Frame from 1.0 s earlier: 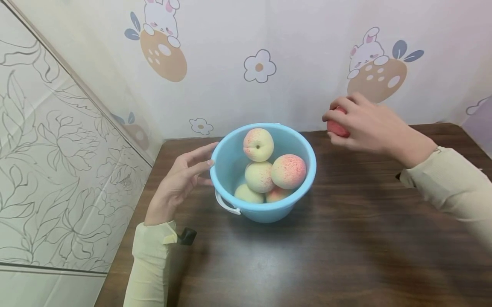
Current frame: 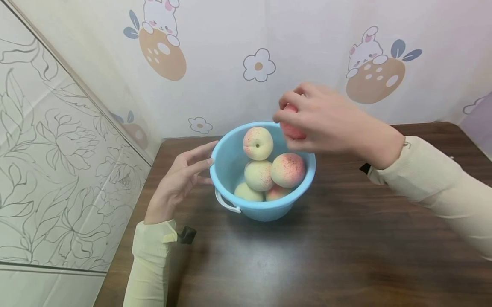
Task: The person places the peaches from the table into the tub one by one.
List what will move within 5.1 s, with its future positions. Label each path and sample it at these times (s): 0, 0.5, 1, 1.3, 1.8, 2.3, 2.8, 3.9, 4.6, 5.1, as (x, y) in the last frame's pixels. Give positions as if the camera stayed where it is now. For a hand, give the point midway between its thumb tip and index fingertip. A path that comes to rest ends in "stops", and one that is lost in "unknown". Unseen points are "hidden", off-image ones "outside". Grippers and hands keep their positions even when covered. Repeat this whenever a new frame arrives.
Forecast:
pink-red peach: (294, 122) (267, 143) (251, 167) (244, 177) (245, 183) (244, 183) (255, 187) (244, 183) (238, 175) (241, 177)
right hand: (294, 128) (264, 152) (248, 177) (242, 189) (241, 192) (243, 190) (253, 174) (246, 190) (244, 183) (237, 173)

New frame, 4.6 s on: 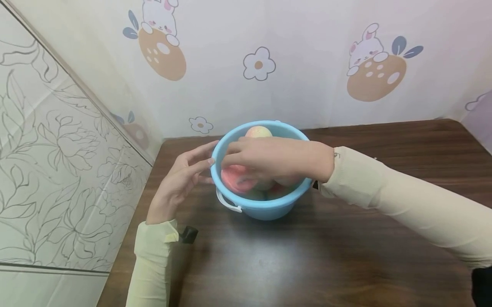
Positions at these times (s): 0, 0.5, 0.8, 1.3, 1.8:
pink-red peach: (239, 175) (242, 176) (256, 186) stops
right hand: (245, 182) (238, 172) (245, 163) (282, 127) (308, 128)

